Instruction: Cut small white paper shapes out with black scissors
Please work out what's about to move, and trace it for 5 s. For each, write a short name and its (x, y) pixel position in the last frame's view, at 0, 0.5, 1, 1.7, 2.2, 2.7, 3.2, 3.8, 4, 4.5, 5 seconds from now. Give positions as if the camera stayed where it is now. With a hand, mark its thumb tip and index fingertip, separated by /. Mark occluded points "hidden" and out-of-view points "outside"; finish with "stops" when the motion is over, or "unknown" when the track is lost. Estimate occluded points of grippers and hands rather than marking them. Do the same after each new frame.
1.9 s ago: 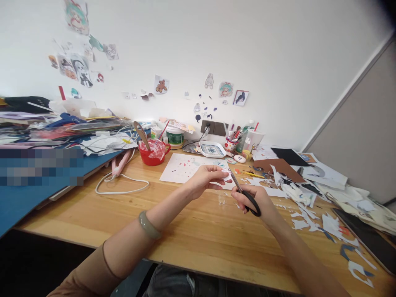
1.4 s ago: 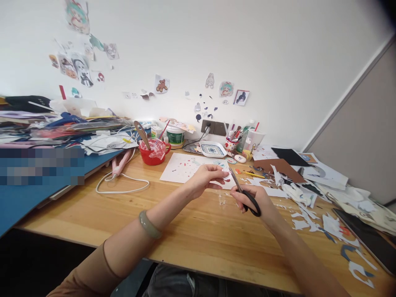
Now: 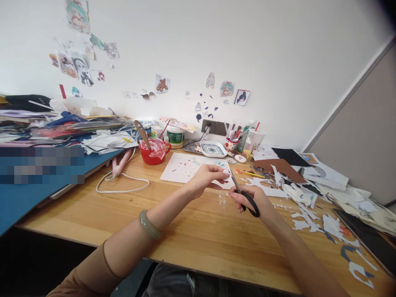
small white paper cutout: (227, 181) (227, 181) (227, 181) (227, 180) (224, 178) (231, 189) (229, 191) (227, 183) stops
left hand: (231, 175)/(228, 178) (230, 175)/(227, 178) (231, 175)/(228, 178) (230, 175)/(227, 178) (226, 173)/(221, 174) (235, 188)/(231, 188) (234, 191)/(227, 192) (229, 177)/(224, 179) (229, 178)/(225, 180) (232, 180)/(228, 183) (231, 181)/(227, 184)

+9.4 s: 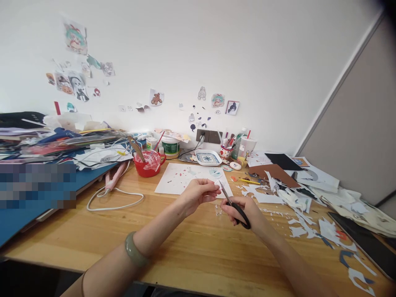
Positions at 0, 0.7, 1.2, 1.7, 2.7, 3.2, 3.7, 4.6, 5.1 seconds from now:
black-handled scissors: (234, 206) (234, 206) (234, 206) (233, 206) (232, 206) (231, 206) (230, 208) (237, 200) (239, 200)
small white paper cutout: (220, 190) (219, 189) (218, 189) (218, 188) (218, 186) (217, 186) (215, 184) (226, 196) (227, 199)
left hand: (220, 187)/(217, 189) (219, 186)/(216, 188) (219, 186)/(216, 187) (218, 185)/(216, 186) (220, 188)/(217, 190) (219, 186)/(215, 187) (217, 187)/(213, 188) (225, 199)/(222, 196) (225, 200)/(223, 199)
right hand: (222, 205)/(224, 210) (223, 206)/(225, 212) (222, 206)/(225, 212) (222, 206)/(225, 212) (221, 205)/(223, 212) (220, 207)/(222, 213) (220, 207)/(221, 214) (226, 200)/(230, 206) (229, 199)/(230, 198)

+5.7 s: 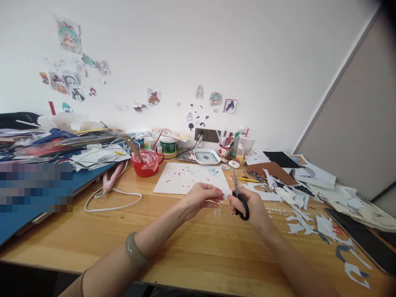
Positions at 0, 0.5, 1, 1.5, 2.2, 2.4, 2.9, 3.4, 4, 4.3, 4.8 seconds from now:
black-handled scissors: (239, 196) (237, 197) (240, 198) (233, 205) stops
small white paper cutout: (225, 196) (227, 195) (220, 189) (214, 186) (215, 185) (216, 185) (218, 182) stops
left hand: (223, 193)/(223, 195) (225, 193)/(224, 195) (220, 186)/(219, 187) (216, 181)/(215, 182) stops
right hand: (228, 195)/(230, 197) (226, 197)/(230, 202) (228, 196)/(229, 199) (222, 206)/(224, 211) stops

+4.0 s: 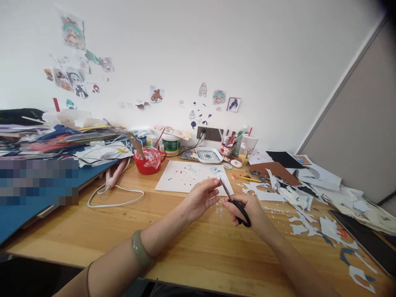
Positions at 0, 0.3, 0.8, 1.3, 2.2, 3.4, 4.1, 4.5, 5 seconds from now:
black-handled scissors: (235, 204) (235, 204) (235, 203) (235, 204) (234, 204) (244, 195) (246, 194) (242, 195) (242, 195)
small white paper cutout: (220, 181) (220, 181) (219, 180) (218, 181) (218, 181) (230, 192) (228, 193) stops
left hand: (218, 182)/(219, 180) (218, 182)/(219, 180) (217, 181)/(218, 181) (217, 181)/(217, 181) (218, 180)/(218, 181) (226, 193)/(226, 193) (226, 193)/(224, 191) stops
right hand: (225, 202)/(227, 211) (224, 202)/(226, 211) (224, 202)/(226, 210) (225, 203)/(225, 211) (223, 204)/(225, 211) (233, 196)/(234, 188) (232, 195)/(235, 186) (229, 196)/(232, 188) (230, 194)/(231, 188)

